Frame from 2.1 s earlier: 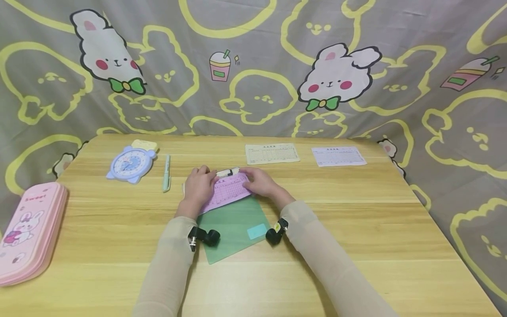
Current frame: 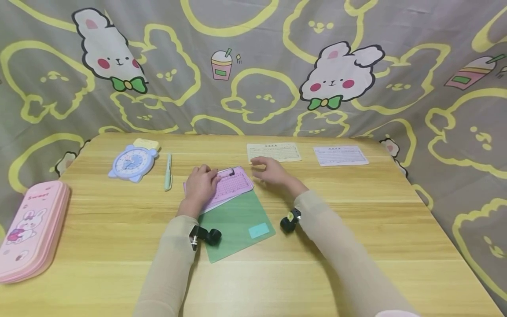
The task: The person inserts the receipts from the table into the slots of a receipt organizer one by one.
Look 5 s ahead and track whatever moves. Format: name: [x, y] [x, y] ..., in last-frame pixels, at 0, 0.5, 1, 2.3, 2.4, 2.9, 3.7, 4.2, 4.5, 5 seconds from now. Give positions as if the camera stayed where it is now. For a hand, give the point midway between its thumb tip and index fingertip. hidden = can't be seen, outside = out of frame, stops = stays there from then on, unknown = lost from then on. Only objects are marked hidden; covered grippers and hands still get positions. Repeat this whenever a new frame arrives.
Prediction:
white receipt: [341, 156] [341, 156] [341, 156] [337, 160] [337, 161] [337, 163] [337, 164] [338, 169] [340, 165] [339, 151]
right hand: [252, 167] [307, 143] [350, 142] [353, 163] [353, 164] [353, 161] [353, 163] [366, 167] [371, 165] [370, 152]

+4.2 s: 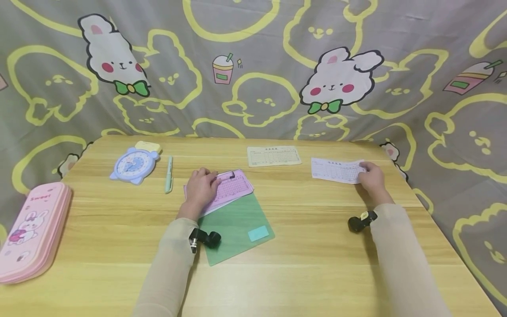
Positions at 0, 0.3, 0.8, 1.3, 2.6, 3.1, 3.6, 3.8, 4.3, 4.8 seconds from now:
white receipt: [337, 172] [340, 168] [338, 154] [299, 153] [232, 200] [226, 195] [224, 194] [224, 193] [224, 189] [223, 187]
right hand: [366, 170] [371, 168] [369, 155] [329, 154] [258, 189] [248, 189] [245, 188] [245, 187] [243, 184] [242, 182]

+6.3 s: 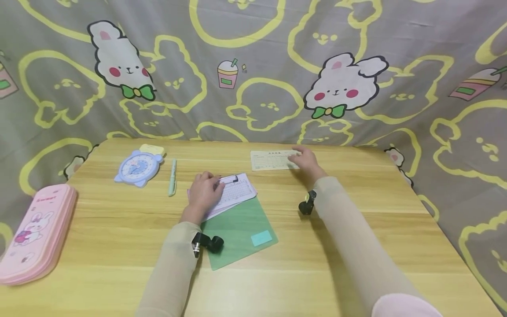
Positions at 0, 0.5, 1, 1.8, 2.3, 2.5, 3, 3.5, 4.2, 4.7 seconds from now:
pale yellow receipt: [276, 159] [275, 160] [275, 160] [277, 165] [275, 171] [275, 171] [274, 172] [275, 174] [279, 177] [286, 165]
right hand: [291, 152] [294, 156] [294, 157] [295, 163] [294, 165] [294, 166] [294, 168] [294, 169] [303, 170] [310, 156]

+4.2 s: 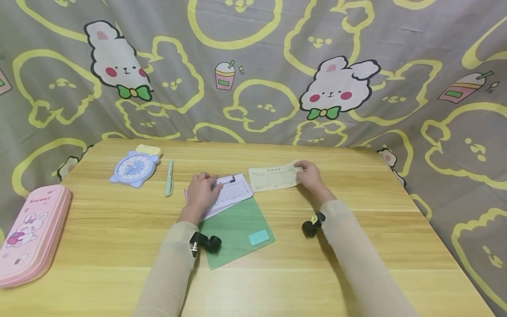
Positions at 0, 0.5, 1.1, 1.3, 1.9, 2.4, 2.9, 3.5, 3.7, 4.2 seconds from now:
pale yellow receipt: [276, 177] [283, 164] [261, 187] [254, 194] [235, 203] [228, 201] [224, 198] [224, 197] stops
right hand: [299, 170] [306, 156] [284, 175] [278, 183] [259, 191] [248, 193] [244, 193] [243, 191] [243, 189] [242, 186]

